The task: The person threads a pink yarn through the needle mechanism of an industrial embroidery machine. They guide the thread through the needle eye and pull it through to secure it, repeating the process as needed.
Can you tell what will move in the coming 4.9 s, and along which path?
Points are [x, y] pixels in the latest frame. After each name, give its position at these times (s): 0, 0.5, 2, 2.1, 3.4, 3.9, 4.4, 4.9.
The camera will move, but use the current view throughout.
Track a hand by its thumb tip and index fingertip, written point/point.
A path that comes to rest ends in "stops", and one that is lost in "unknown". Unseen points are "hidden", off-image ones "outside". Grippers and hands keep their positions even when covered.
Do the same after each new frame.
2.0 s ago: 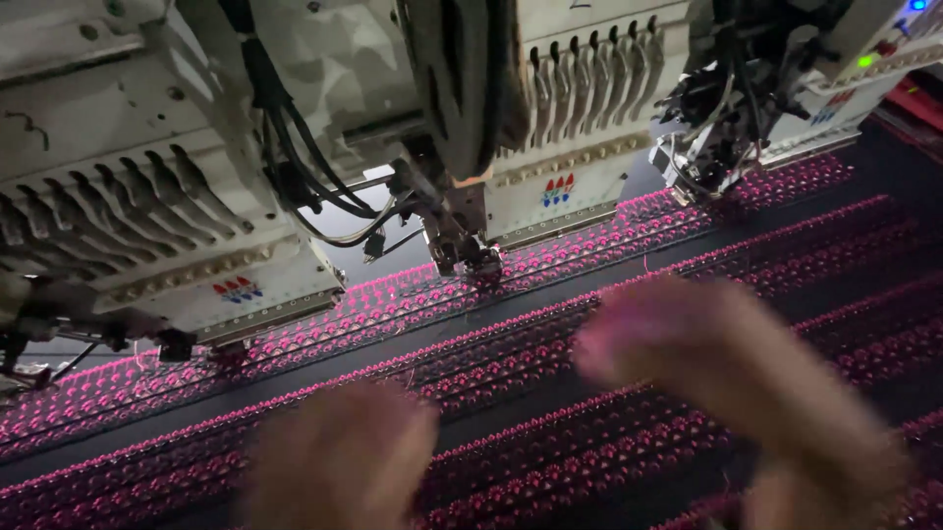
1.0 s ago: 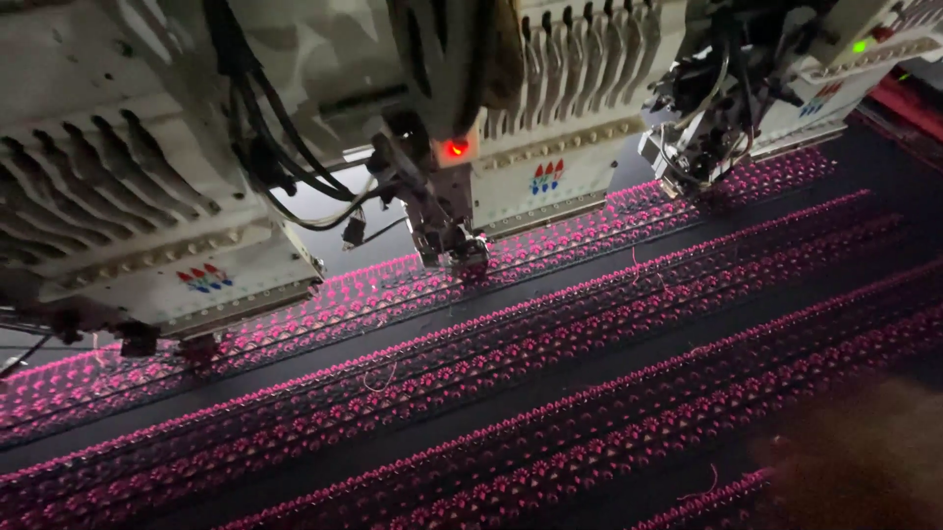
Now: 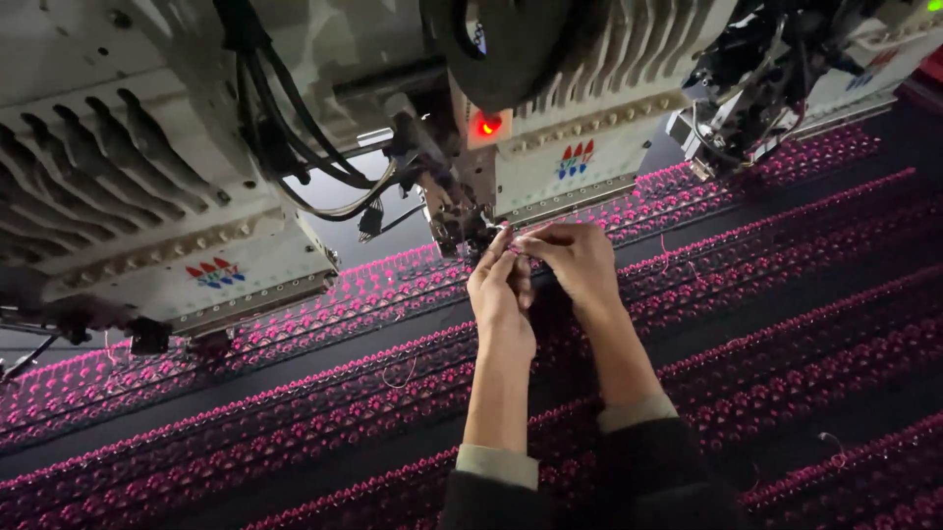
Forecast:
left hand: [509, 254]/[509, 231] [503, 254]/[508, 230] [493, 260]/[495, 242] [496, 257]/[496, 241] [462, 276]/[457, 268] [438, 268]/[465, 303] [377, 273]/[397, 272] [385, 356]/[408, 363]
right hand: [514, 241]/[519, 237] [513, 245]/[519, 240] [514, 246]/[517, 238] [514, 242]/[516, 233] [518, 242]/[524, 234] [511, 258]/[518, 254] [512, 256]/[521, 257] [515, 254]/[522, 267]

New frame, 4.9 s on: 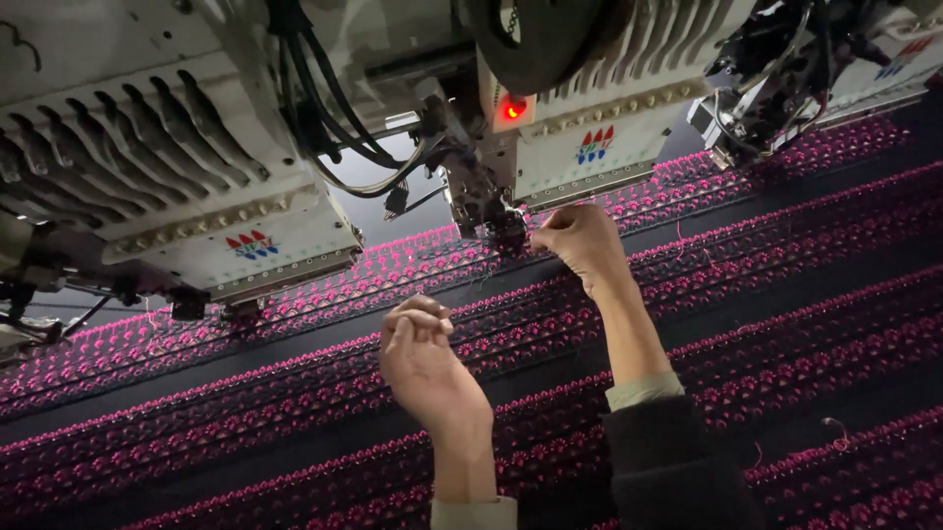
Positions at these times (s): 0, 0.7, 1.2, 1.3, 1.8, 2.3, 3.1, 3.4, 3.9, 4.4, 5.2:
thin pink thread: [528, 233] [527, 234] [529, 223] [531, 224] [534, 244] [534, 253] [564, 255] [559, 243] [551, 237] [553, 238] [534, 245]
left hand: [408, 325]/[429, 332] [419, 321]/[446, 319] [511, 317]/[532, 312] [551, 332]/[580, 337] [595, 355]/[597, 382] [610, 359]/[595, 390] [558, 290]/[565, 284] [550, 316]/[570, 300] [550, 299]/[559, 279] [561, 315]/[573, 291] [538, 319]/[563, 315]
right hand: [532, 236]/[538, 249] [539, 248]/[530, 250] [533, 229]/[527, 218] [533, 228]/[529, 221] [544, 254]/[537, 250] [536, 260]/[544, 251] [578, 238]/[572, 249] [571, 242]/[570, 245] [556, 238]/[552, 237] [557, 240]/[556, 236] [541, 242]/[540, 240]

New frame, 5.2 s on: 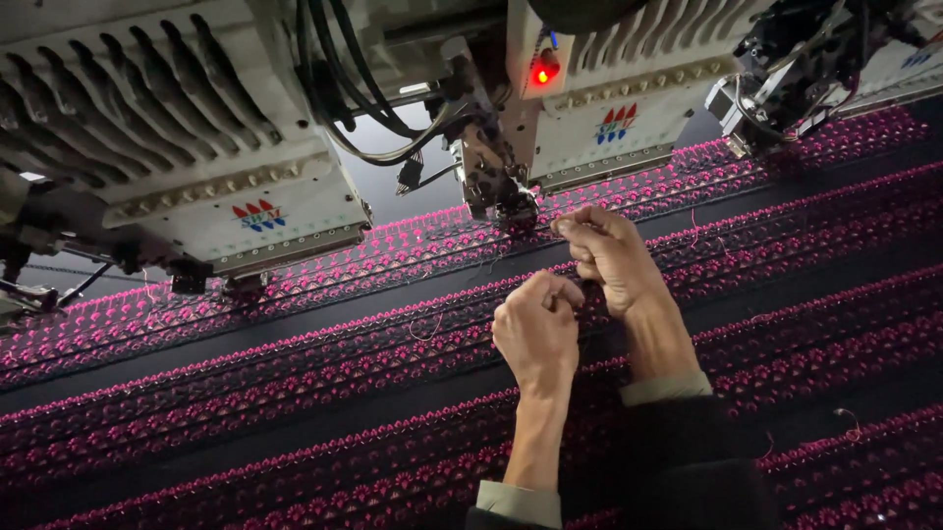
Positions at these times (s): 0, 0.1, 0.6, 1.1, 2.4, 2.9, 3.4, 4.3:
thin pink thread: [551, 227] [552, 226] [642, 263] [552, 223] [537, 205] [582, 215] [594, 229] [585, 207]
left hand: [553, 303]/[579, 300] [537, 296]/[560, 283] [519, 290]/[521, 274] [584, 314]/[600, 304] [588, 327]/[607, 313] [587, 292]/[597, 265] [590, 226]/[595, 219] [581, 207]/[593, 216]
right hand: [559, 224]/[557, 223] [557, 222]/[556, 227] [658, 261]/[655, 277] [556, 233]/[554, 223] [551, 232]/[538, 197] [606, 224]/[585, 212] [603, 262]/[579, 262] [620, 212]/[600, 212]

